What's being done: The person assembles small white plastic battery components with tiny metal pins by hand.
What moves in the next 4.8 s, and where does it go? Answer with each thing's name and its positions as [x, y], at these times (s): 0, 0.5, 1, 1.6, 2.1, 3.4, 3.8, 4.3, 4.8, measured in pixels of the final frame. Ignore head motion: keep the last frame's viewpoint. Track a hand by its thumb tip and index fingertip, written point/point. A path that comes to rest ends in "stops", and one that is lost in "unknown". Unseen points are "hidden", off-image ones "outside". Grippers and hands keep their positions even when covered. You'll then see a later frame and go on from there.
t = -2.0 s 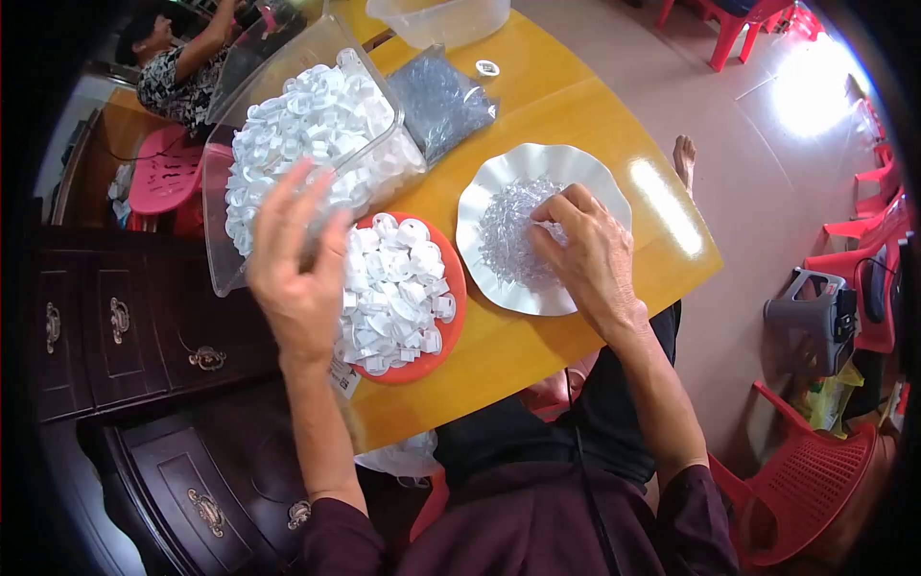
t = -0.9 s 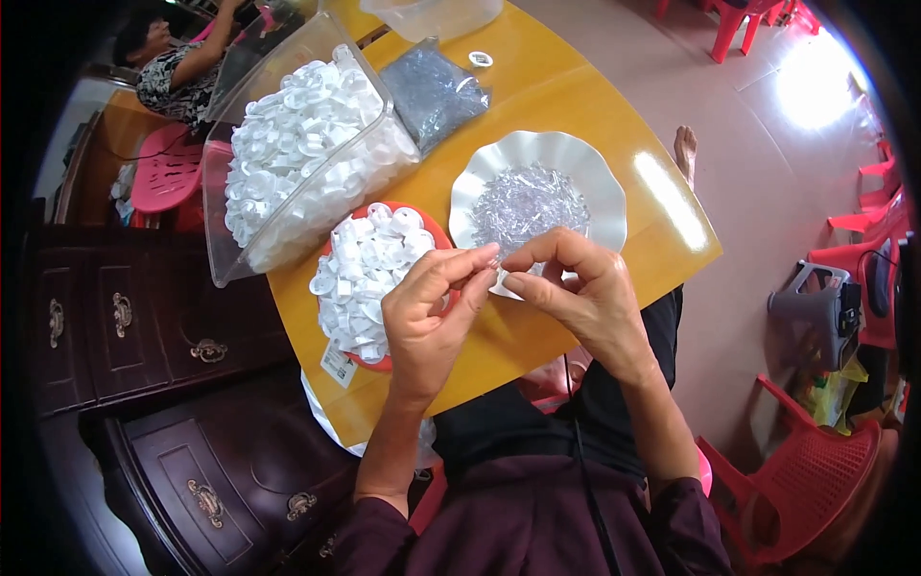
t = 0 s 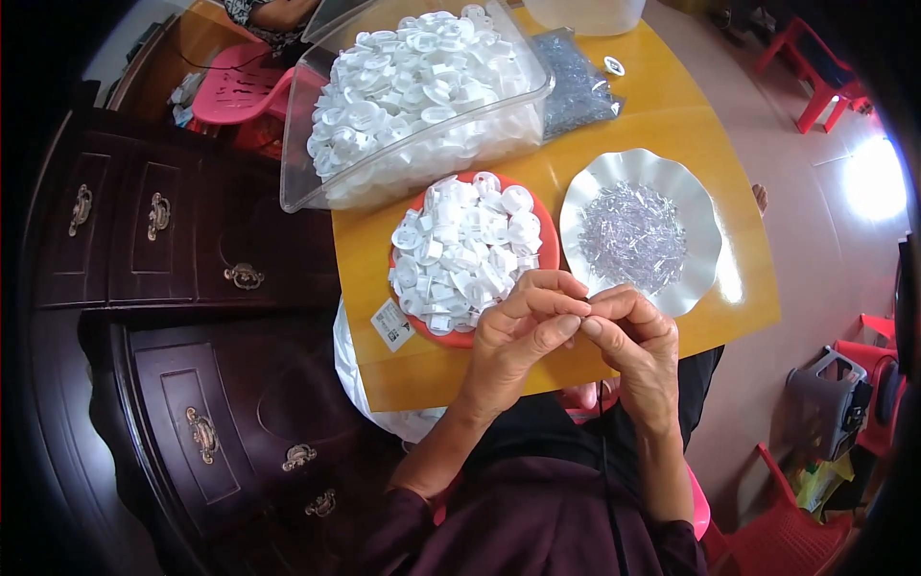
small clear LED with metal pins: [584, 314] [584, 309] [576, 295] [574, 310] [572, 311] [576, 313] [579, 313] [581, 319] [587, 316]
round white plastic battery holder: hidden hidden [546, 278] [549, 301] [550, 297] [560, 299] [562, 305] [566, 312] [569, 309]
left hand: [567, 321]/[579, 310] [534, 247]/[515, 212] [543, 303]/[553, 254] [540, 318]/[538, 265] [535, 308]/[541, 254] [552, 321]/[558, 267] [552, 326]/[562, 278] [558, 334]/[568, 286] [559, 331]/[568, 285]
right hand: [586, 323]/[586, 320] [595, 318]/[593, 315] [588, 305]/[599, 294] [582, 322]/[588, 312] [578, 322]/[590, 314] [587, 320]/[593, 318] [590, 325]/[598, 317] stops

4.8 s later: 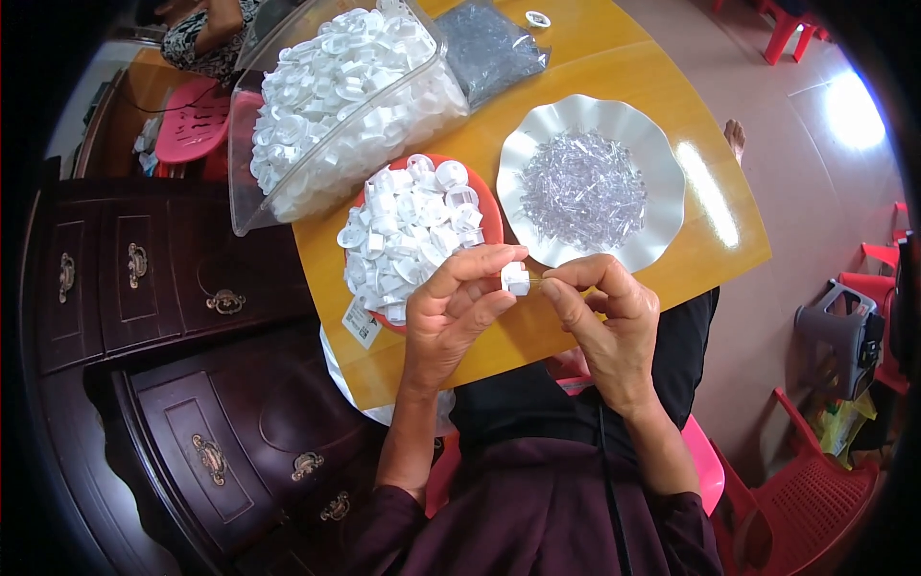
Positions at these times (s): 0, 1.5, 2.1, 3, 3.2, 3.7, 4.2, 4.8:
round white plastic battery holder: [515, 278] [503, 251] hidden hidden hidden hidden hidden hidden
small clear LED with metal pins: hidden hidden hidden [535, 259] [530, 265] [500, 314] [507, 313] [485, 281]
left hand: [509, 303]/[509, 253] [499, 281]/[490, 223] [305, 138]/[287, 101] [525, 294]/[522, 266] [521, 297]/[514, 271] [491, 323]/[488, 315] [425, 276]/[429, 257] [436, 276]/[439, 259]
right hand: [548, 284]/[558, 285] [559, 248]/[556, 254] [582, 189]/[589, 181] [555, 251]/[539, 248] [548, 260]/[532, 257] [511, 322]/[513, 307] [514, 317]/[521, 316] [498, 288]/[502, 284]

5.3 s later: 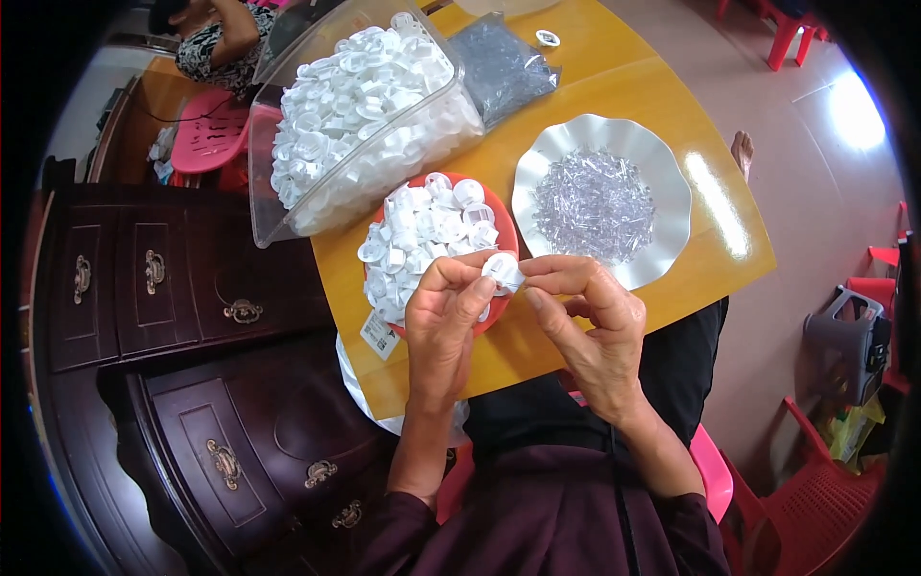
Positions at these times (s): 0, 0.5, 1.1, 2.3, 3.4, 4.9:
round white plastic battery holder: [501, 274] [503, 277] [504, 282] [531, 300] hidden hidden
left hand: [483, 279]/[483, 272] [486, 282]/[484, 278] [493, 284]/[485, 288] [525, 328]/[520, 285] [365, 204]/[369, 184] [520, 326]/[512, 316]

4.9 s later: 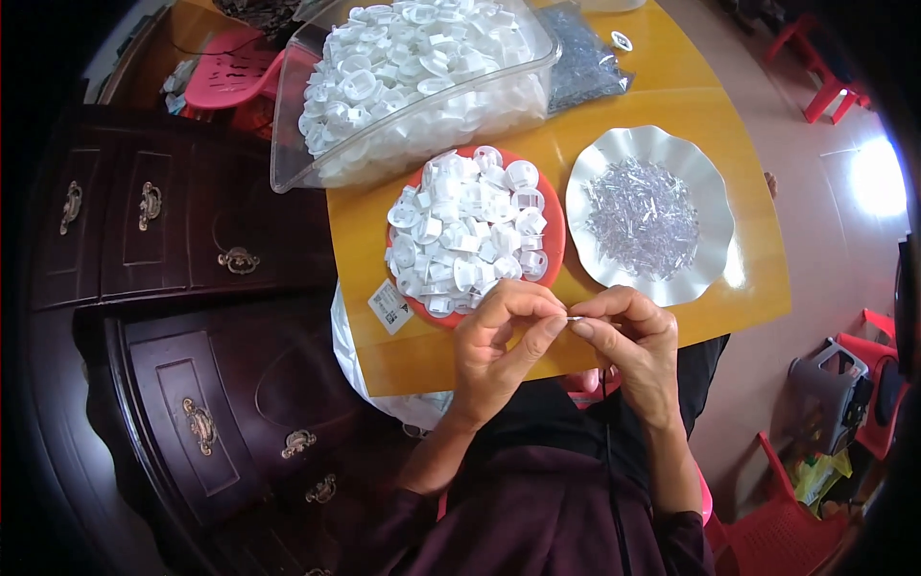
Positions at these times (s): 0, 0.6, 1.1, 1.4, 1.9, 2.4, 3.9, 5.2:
small clear LED with metal pins: [573, 318] [584, 307] [584, 319] [586, 311] [587, 302] [588, 305] [588, 314] hidden
round white plastic battery holder: hidden hidden [539, 308] [556, 296] [563, 293] hidden [575, 312] hidden
left hand: [558, 324]/[553, 313] [511, 258]/[491, 223] [543, 342]/[524, 276] [553, 321]/[547, 259] [558, 320]/[557, 268] unknown
right hand: [579, 323]/[582, 313] [597, 313]/[598, 309] [595, 327]/[597, 319] [592, 325]/[598, 315] [592, 316]/[599, 308] [594, 317]/[598, 309] [603, 318]/[597, 317] [636, 257]/[645, 248]

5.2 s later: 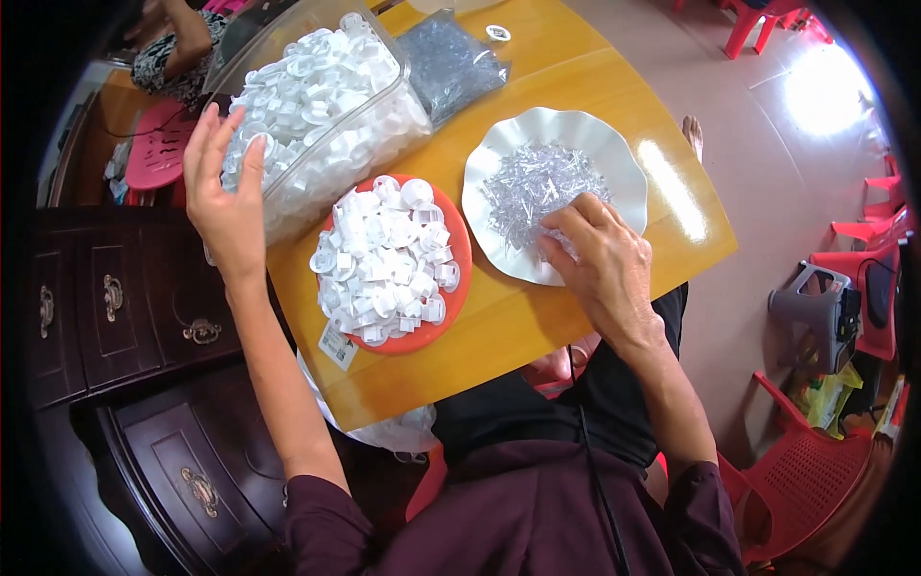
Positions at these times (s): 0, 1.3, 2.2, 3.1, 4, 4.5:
small clear LED with metal pins: hidden [498, 323] [461, 341] [479, 304] [487, 302] [492, 307]
left hand: [257, 137]/[242, 109] [485, 335]/[482, 328] [388, 318]/[377, 292] [475, 323]/[451, 305] [482, 315]/[469, 313] [475, 332]/[445, 281]
right hand: [549, 241]/[556, 230] [504, 325]/[512, 316] [473, 341]/[477, 339] [488, 311]/[492, 303] [500, 308]/[504, 308] [505, 309]/[507, 304]

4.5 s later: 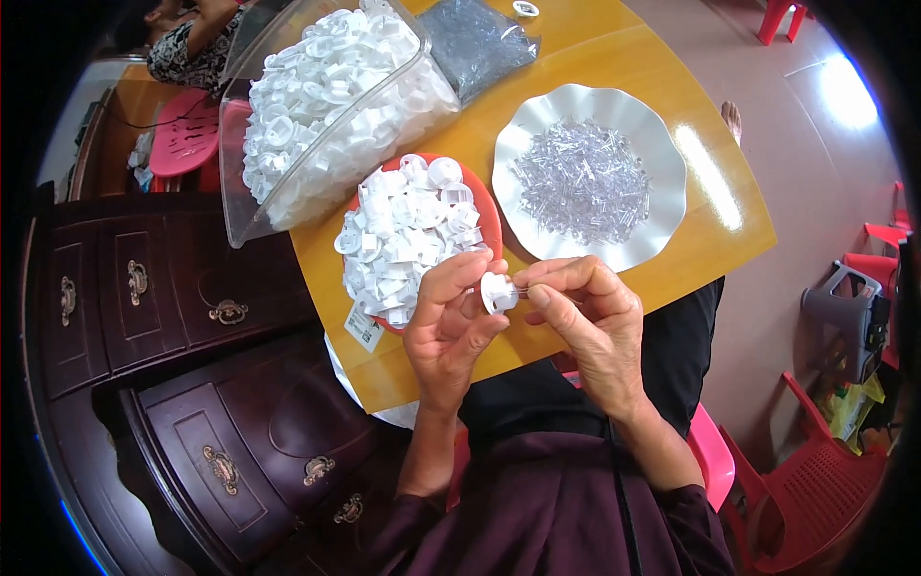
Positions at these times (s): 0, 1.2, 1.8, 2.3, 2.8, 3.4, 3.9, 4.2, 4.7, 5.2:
round white plastic battery holder: [498, 292] [518, 301] [528, 304] [287, 121] hidden hidden hidden hidden hidden hidden
small clear LED with metal pins: hidden hidden hidden hidden hidden [573, 224] [549, 258] [518, 286] [511, 289] [507, 306]
left hand: [504, 318]/[473, 263] [527, 333]/[507, 277] [536, 329]/[523, 283] [310, 135]/[282, 101] [297, 100]/[274, 73] [531, 246]/[540, 205] [531, 272]/[527, 239] [504, 286]/[506, 268] [506, 314]/[493, 277] [494, 314]/[493, 308]
right hand: [536, 295]/[538, 289] [543, 301]/[545, 291] [550, 306]/[548, 304] [587, 186]/[595, 170] [587, 142]/[592, 137] [587, 225]/[594, 223] [561, 268]/[567, 260] [534, 294]/[540, 280] [525, 294]/[521, 291] [516, 314]/[522, 304]

